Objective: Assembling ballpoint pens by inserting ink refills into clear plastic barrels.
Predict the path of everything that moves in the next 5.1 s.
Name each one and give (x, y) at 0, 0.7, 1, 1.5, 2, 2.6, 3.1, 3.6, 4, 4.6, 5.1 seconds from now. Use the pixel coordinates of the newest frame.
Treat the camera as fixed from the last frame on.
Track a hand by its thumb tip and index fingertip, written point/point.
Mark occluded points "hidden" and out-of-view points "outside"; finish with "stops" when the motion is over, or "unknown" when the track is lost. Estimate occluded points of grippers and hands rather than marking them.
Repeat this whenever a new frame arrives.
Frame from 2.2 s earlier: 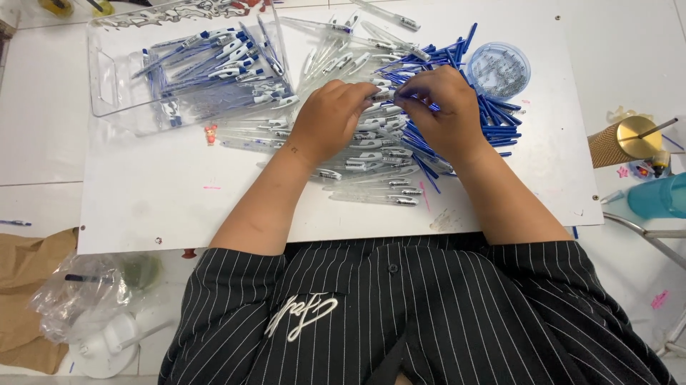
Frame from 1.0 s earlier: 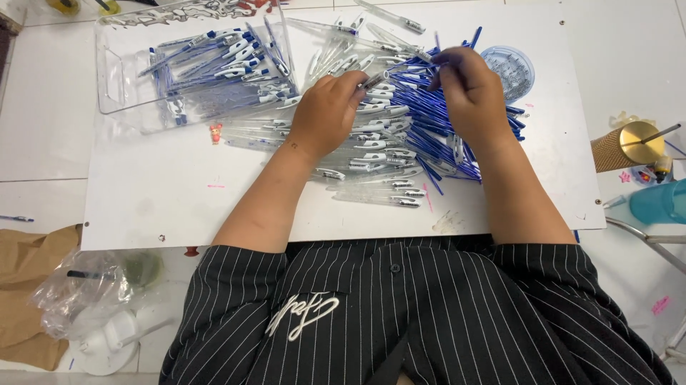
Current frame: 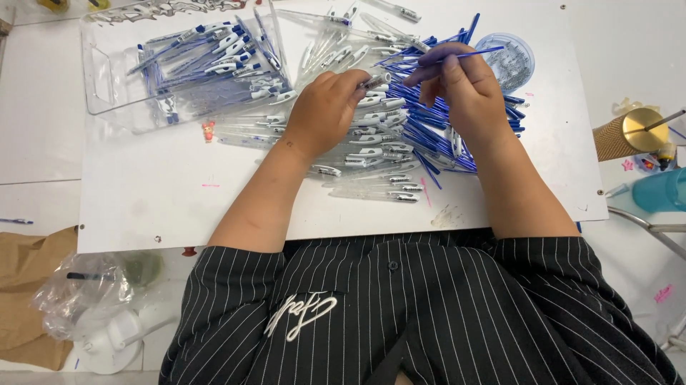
clear pen barrel with white clip: (367, 83) (357, 74) (360, 79) (364, 84) (366, 84) (367, 84) (369, 89) (369, 86) (371, 88) (379, 97) (378, 97)
left hand: (362, 92)/(367, 81) (354, 84)/(355, 67) (361, 88)/(359, 73) (363, 93)/(363, 80) (364, 94)/(365, 82) (362, 98)/(365, 84) (363, 103)/(365, 88) (365, 96)/(369, 81) (368, 98)/(371, 82) (370, 106)/(378, 92) (373, 107)/(377, 92)
right hand: (448, 58)/(428, 57) (458, 58)/(460, 42) (453, 79)/(451, 70) (445, 89)/(444, 79) (442, 87)/(441, 78) (435, 88)/(438, 77) (432, 92)/(434, 81) (423, 77)/(420, 70) (418, 85)/(405, 75) (404, 98)/(400, 84) (406, 97)/(407, 94)

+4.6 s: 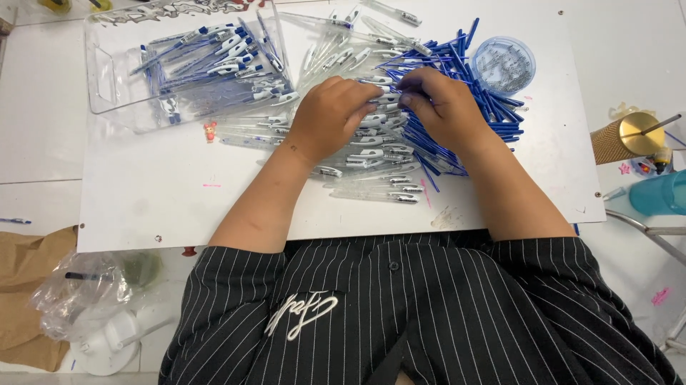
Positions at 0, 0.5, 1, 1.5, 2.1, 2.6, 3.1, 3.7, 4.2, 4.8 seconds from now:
clear pen barrel with white clip: (381, 97) (380, 97) (382, 98) (381, 97) (322, 40) hidden hidden hidden hidden hidden
clear pen barrel with white clip: hidden hidden hidden hidden hidden (356, 62) (343, 67) (363, 79) (373, 81) (373, 81)
left hand: (372, 106)/(380, 93) (375, 107)/(379, 92) (379, 105)/(380, 91) (375, 108)/(376, 96) (312, 47)/(315, 34) (344, 82)/(354, 69) (329, 96)/(344, 75) (341, 93)/(359, 78) (347, 99)/(370, 79) (351, 99)/(371, 80)
right hand: (405, 98)/(402, 84) (407, 97)/(409, 94) (413, 82)/(410, 108) (414, 86)/(409, 97) (439, 60)/(432, 59) (479, 43)/(478, 45) (497, 58)/(500, 53) (504, 39)/(502, 36) (418, 83)/(414, 76) (417, 79)/(412, 64)

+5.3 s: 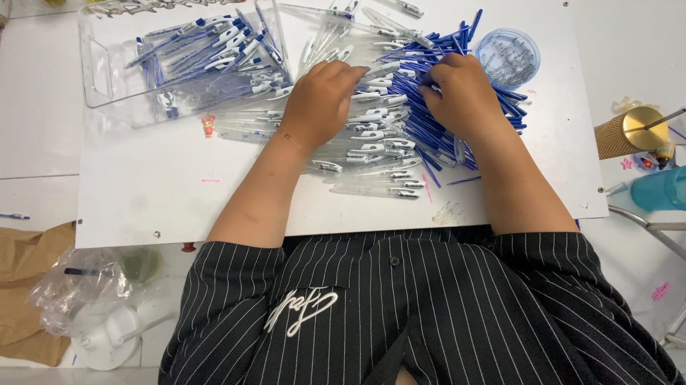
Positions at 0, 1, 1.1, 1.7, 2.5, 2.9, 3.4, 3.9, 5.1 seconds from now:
clear pen barrel with white clip: (369, 73) (368, 72) (368, 72) (374, 78) (370, 72) (370, 73) (371, 72) (373, 73) (381, 83)
thin blue ink refill: hidden (419, 52) (421, 51) (471, 48) hidden hidden hidden hidden hidden
blue plastic pen tube: hidden hidden hidden hidden hidden hidden (430, 66) (413, 67) hidden
left hand: (350, 86)/(366, 71) (351, 86)/(367, 68) (351, 85)/(366, 69) (357, 91)/(373, 75) (354, 86)/(368, 70) (353, 86)/(369, 70) (352, 87)/(369, 68) (345, 90)/(371, 69) (360, 96)/(377, 82)
right hand: (426, 89)/(427, 82) (435, 62)/(434, 45) (443, 54)/(431, 46) (435, 62)/(415, 52) (445, 78)/(450, 70) (444, 77)/(445, 72) (435, 75)/(435, 65) (426, 72)/(421, 62) (418, 78)/(419, 77)

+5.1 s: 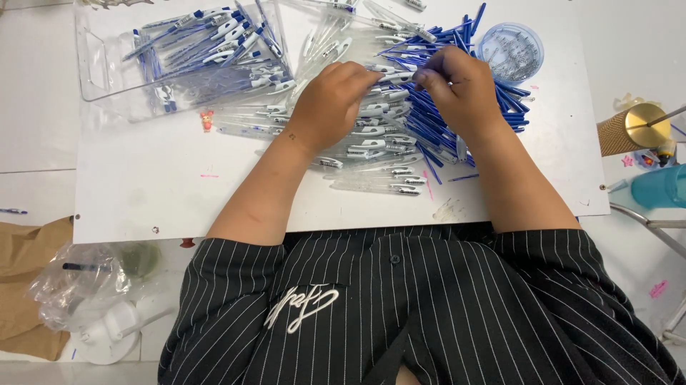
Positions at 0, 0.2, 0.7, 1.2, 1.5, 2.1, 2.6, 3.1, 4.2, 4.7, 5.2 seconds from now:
clear pen barrel with white clip: (383, 78) (387, 81) (380, 71) (362, 55) (251, 23) hidden hidden hidden hidden hidden hidden
clear pen barrel with white clip: hidden hidden hidden hidden hidden (339, 55) (326, 57) (327, 57) (359, 70) stops
left hand: (362, 91)/(379, 77) (362, 95)/(384, 81) (363, 84)/(378, 70) (345, 61)/(361, 50) (237, 31)/(230, 1) (337, 82)/(342, 63) (323, 87)/(326, 75) (330, 82)/(335, 77) (345, 82)/(351, 67) stops
right hand: (421, 73)/(422, 72) (422, 67)/(425, 87) (426, 64)/(422, 62) (446, 48)/(428, 46) (509, 17)/(500, 2) (501, 30)/(496, 31) (504, 49)/(509, 46) (502, 50)/(504, 47) (515, 31)/(521, 30) (511, 56)/(513, 48) (530, 46)/(521, 38)

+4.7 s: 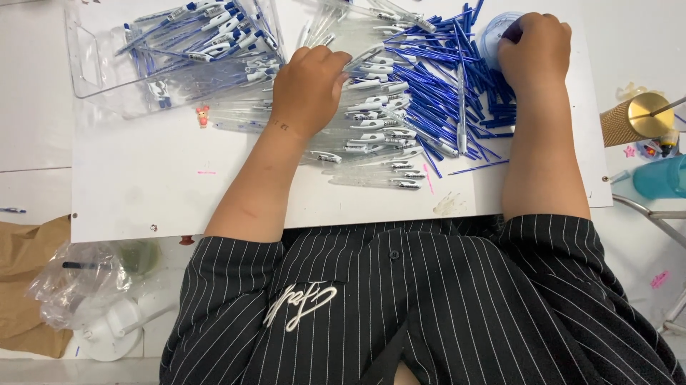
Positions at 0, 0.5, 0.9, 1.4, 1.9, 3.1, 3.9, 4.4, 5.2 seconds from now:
clear pen barrel with white clip: (355, 60) (356, 61) (357, 62) (360, 61) (367, 63) (362, 58) (361, 60) (371, 65) (365, 59)
thin blue ink refill: hidden hidden hidden hidden hidden (406, 31) (409, 30) (457, 39) hidden
left hand: (341, 75)/(347, 59) (341, 74)/(348, 60) (341, 77)/(348, 62) (345, 75)/(354, 59) (351, 74)/(363, 63) (349, 72)/(358, 58) (349, 72)/(358, 58) (358, 77)/(369, 66) (352, 71)/(363, 58)
right hand: (511, 42)/(512, 34) (530, 31)/(520, 23) (513, 38)/(514, 31) (498, 11)/(493, 2) (420, 55)/(420, 50) (434, 45)/(433, 40) (432, 59)/(422, 30) (441, 44)/(425, 41) (426, 65)/(428, 58)

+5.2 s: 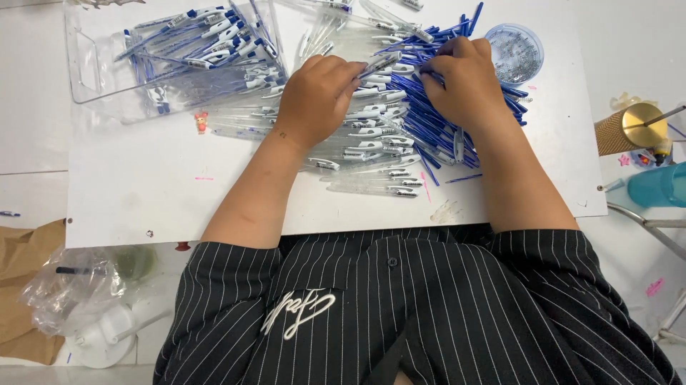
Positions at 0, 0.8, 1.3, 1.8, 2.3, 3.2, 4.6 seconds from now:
right hand: (426, 76)/(427, 69) (418, 63)/(420, 55) (433, 57)/(432, 39) (446, 44)/(452, 28) (417, 73)/(422, 59) (432, 61)/(429, 53) (422, 72)/(418, 73)

